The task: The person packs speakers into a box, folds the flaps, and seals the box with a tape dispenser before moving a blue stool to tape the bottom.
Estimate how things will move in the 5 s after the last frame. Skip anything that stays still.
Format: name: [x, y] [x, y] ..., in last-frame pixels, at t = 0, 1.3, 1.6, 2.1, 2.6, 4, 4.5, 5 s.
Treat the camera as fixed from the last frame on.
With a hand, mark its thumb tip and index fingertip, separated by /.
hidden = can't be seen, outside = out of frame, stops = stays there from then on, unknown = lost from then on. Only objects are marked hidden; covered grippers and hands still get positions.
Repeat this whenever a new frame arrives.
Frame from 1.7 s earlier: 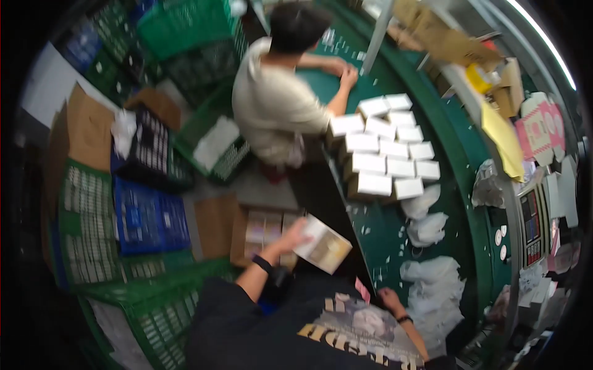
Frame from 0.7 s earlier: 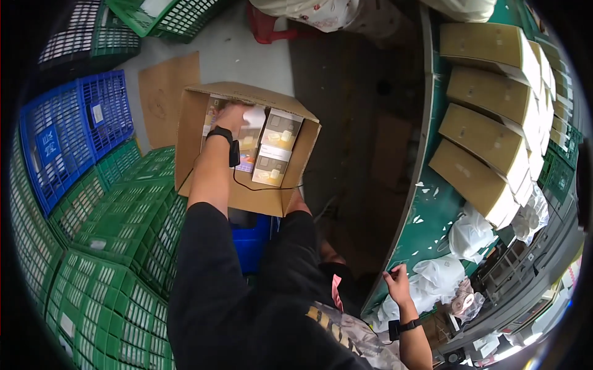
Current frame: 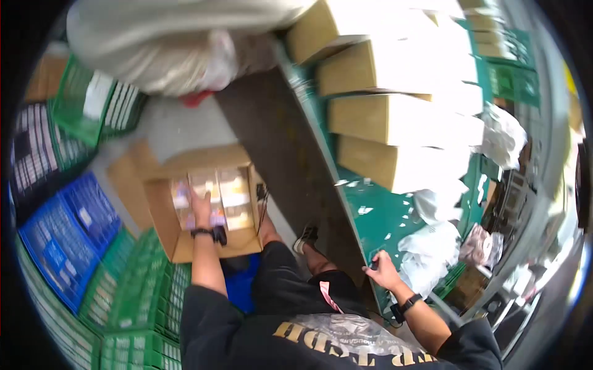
white speaker box with yellow picture: [394, 166] [394, 166] [394, 166] [394, 166] [394, 166] [399, 213] [315, 256] [202, 223]
left hand: [210, 192]/[192, 182] [321, 219]/[321, 212] [277, 140]/[279, 112] [304, 160]/[298, 137] [273, 154]/[266, 137] [372, 217]/[396, 193] [300, 273]/[286, 245] [208, 227]/[196, 218]
right hand: [367, 267]/[379, 260] [484, 186]/[480, 177] [491, 105]/[488, 98] [481, 53]/[484, 48] [487, 131]/[482, 118] [384, 266]/[393, 243] [328, 260]/[327, 229] [349, 221]/[350, 198]

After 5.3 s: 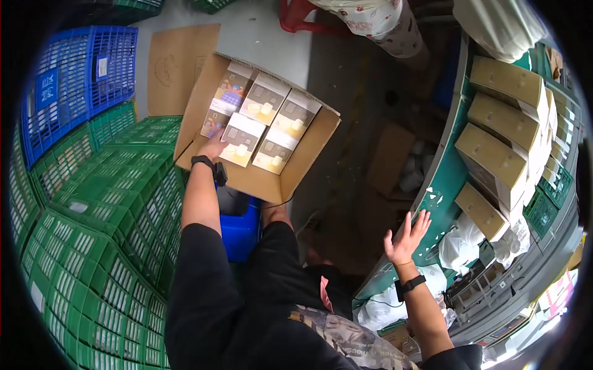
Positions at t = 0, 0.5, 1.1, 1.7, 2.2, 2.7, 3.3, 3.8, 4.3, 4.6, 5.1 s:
white speaker box with yellow picture: [240, 140] [246, 147] [252, 144] stops
white speaker box with purple picture: [491, 165] [491, 165] [491, 165] [479, 192] [250, 130] [258, 99] [235, 91] [243, 93] [233, 92] stops
white speaker box with purple picture: [505, 124] [505, 124] [505, 124] [505, 124] [505, 124] [505, 124] [505, 124] [505, 124] [505, 124] [505, 124] [339, 123]
left hand: [230, 146]/[224, 133] [253, 124]/[238, 112] [449, 178]/[473, 167] [459, 197]/[488, 189] [248, 125]/[225, 99] [262, 111]/[239, 88] [250, 111]/[232, 89] [250, 112]/[242, 99] [473, 157]/[497, 124] [478, 155]/[494, 116] [317, 135]/[298, 98]
right hand: [388, 229]/[407, 210] [386, 234]/[403, 214] [377, 228]/[392, 206] [380, 226]/[395, 204] [387, 230]/[402, 208] [393, 235]/[409, 214] [394, 237]/[409, 216] [389, 235]/[403, 213] [375, 230]/[388, 208] [375, 231]/[388, 208] [385, 230]/[399, 208]

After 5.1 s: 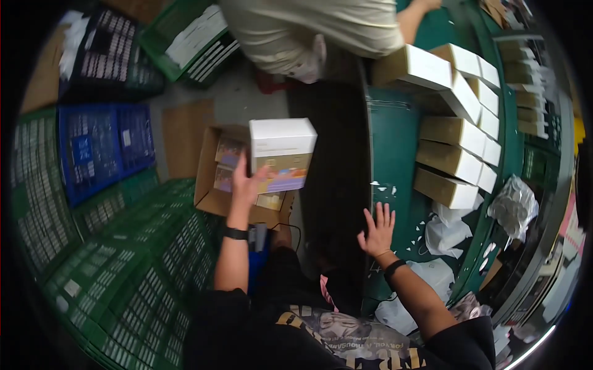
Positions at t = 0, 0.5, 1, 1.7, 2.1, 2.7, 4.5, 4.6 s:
white speaker box with purple picture: [281, 154] [238, 192] [225, 184] [212, 185] [215, 181] [217, 181] [218, 187] [218, 187]
left hand: [269, 166]/[256, 146] [240, 191]/[225, 180] [245, 192]/[225, 171] [231, 187]/[212, 170] [233, 185]/[213, 164] [239, 183]/[222, 173] [253, 279]/[252, 276] [255, 280]/[254, 277]

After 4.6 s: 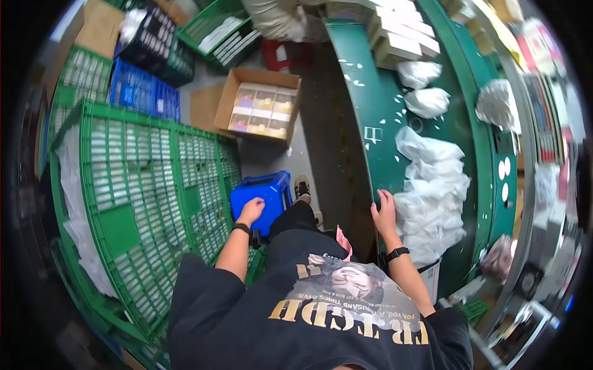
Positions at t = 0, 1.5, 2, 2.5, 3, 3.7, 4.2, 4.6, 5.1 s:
blue plastic stool: [261, 203] [261, 203] [261, 203] [261, 203] [261, 203] [265, 206] [268, 210] [267, 205] [231, 158]
left hand: [263, 204]/[263, 205] [295, 307]/[294, 304] [310, 317]/[312, 315] [298, 308]/[301, 307] [272, 256]/[274, 256] [278, 215]/[266, 215] [279, 223]/[267, 218] [273, 227]/[260, 214] [233, 161]/[199, 151]
right hand: [372, 206]/[380, 192] [341, 204]/[341, 192] [343, 241]/[345, 234] [320, 231]/[321, 223] [371, 151]/[383, 134] [376, 153]/[392, 134] [371, 155]/[388, 135] [362, 153]/[382, 135] [357, 153]/[377, 135]

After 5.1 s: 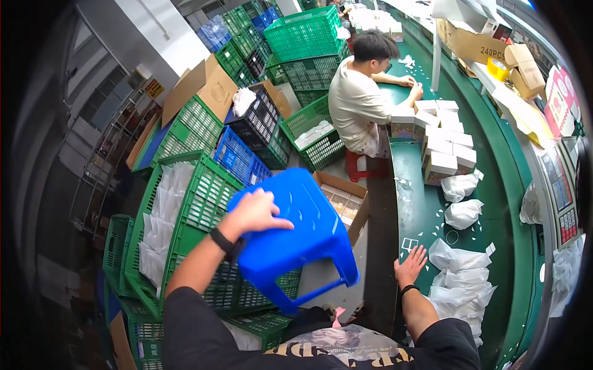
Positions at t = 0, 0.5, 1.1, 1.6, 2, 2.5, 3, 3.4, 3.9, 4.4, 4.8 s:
brown cardboard carton: [343, 203] [343, 203] [343, 203] [343, 203] [343, 203] [331, 219] [328, 218] [336, 232] [354, 257] stops
blue plastic stool: [290, 231] [264, 130] [262, 149] [272, 197] stops
left hand: [288, 231]/[271, 218] [254, 118]/[239, 123] [265, 146]/[253, 141] [277, 194]/[268, 189] [281, 193]/[273, 189] [323, 238]/[324, 236] [321, 241]/[321, 242] [335, 258]/[334, 261] [350, 288]/[349, 290] [311, 275]/[309, 272] [316, 261]/[315, 259]
right hand: [398, 260]/[418, 246] [399, 263]/[419, 247] [402, 275]/[429, 260] [408, 286]/[432, 265] unknown

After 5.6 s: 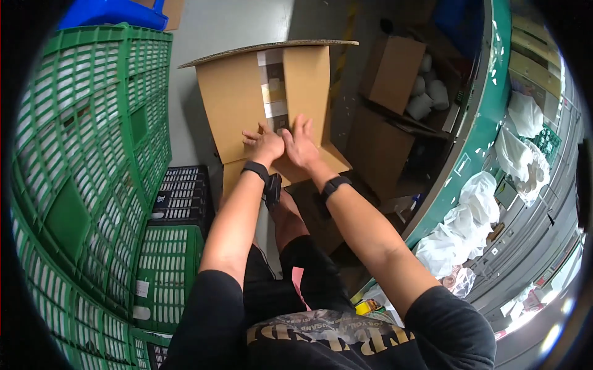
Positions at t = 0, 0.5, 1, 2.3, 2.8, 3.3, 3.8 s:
brown cardboard carton: [271, 106] [268, 111] [265, 109] [269, 98] stops
left hand: [283, 136]/[258, 124] [279, 129]/[265, 112] [272, 126]/[262, 111] [248, 115]/[241, 93] [252, 117]/[240, 94] unknown
right hand: [287, 128]/[305, 112] [289, 111]/[291, 101] [272, 96]/[281, 77] [278, 106]/[285, 82] [285, 107]/[292, 85] [284, 107]/[291, 85] unknown

